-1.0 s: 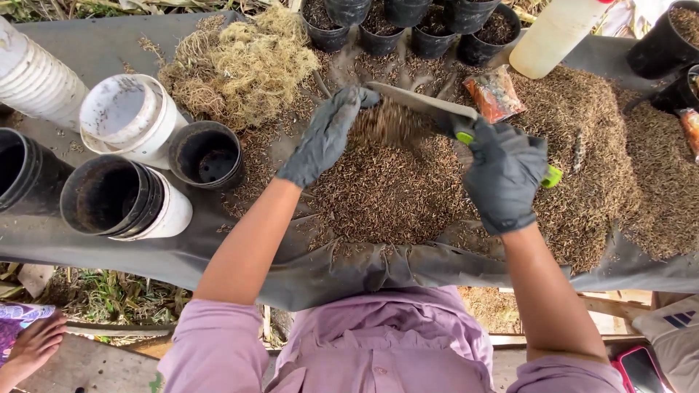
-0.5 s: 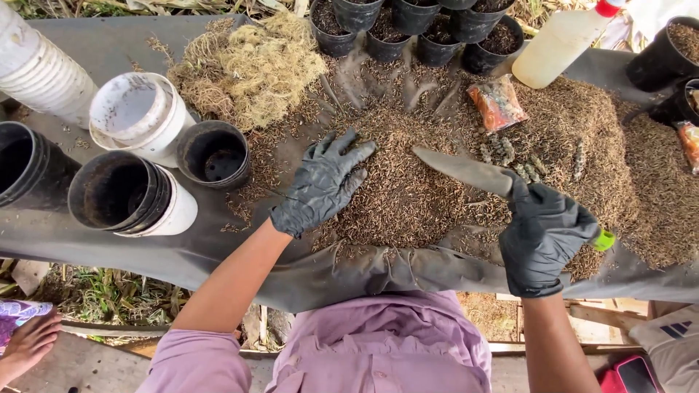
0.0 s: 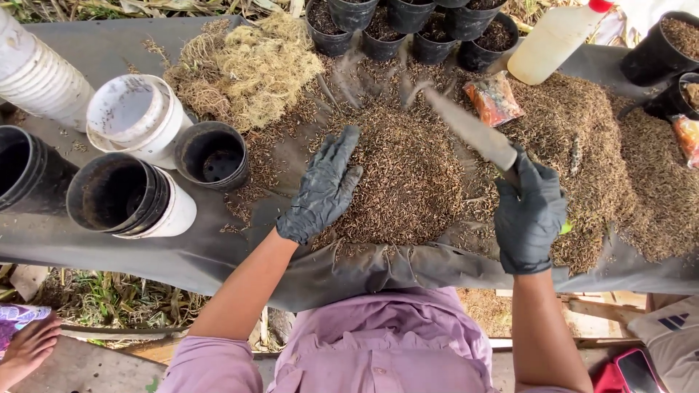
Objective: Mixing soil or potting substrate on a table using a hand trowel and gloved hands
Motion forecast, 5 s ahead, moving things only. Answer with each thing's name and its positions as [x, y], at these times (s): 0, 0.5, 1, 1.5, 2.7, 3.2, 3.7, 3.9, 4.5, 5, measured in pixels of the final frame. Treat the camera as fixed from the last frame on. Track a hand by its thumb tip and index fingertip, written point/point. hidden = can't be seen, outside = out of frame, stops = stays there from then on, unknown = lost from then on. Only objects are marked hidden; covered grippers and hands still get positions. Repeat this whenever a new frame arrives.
hand trowel with green and black handle: [502, 155] [479, 138] [465, 138] hidden hidden [477, 163] stops
left hand: [366, 168]/[367, 128] [355, 172]/[353, 134] [361, 144]/[373, 129] [402, 118]/[390, 120] [385, 109]/[282, 60] [423, 131]/[416, 92] [464, 180]/[454, 104] [406, 115]/[383, 69] [416, 157]/[425, 124] [453, 174]/[421, 101]
right hand: [495, 169]/[514, 154] [483, 145]/[493, 153] [447, 139]/[455, 146] [401, 114]/[395, 91] [423, 106]/[418, 93] [405, 109]/[400, 116] [468, 87]/[391, 74] [512, 74]/[458, 43] [560, 60]/[537, 14] [518, 73]/[519, 14]

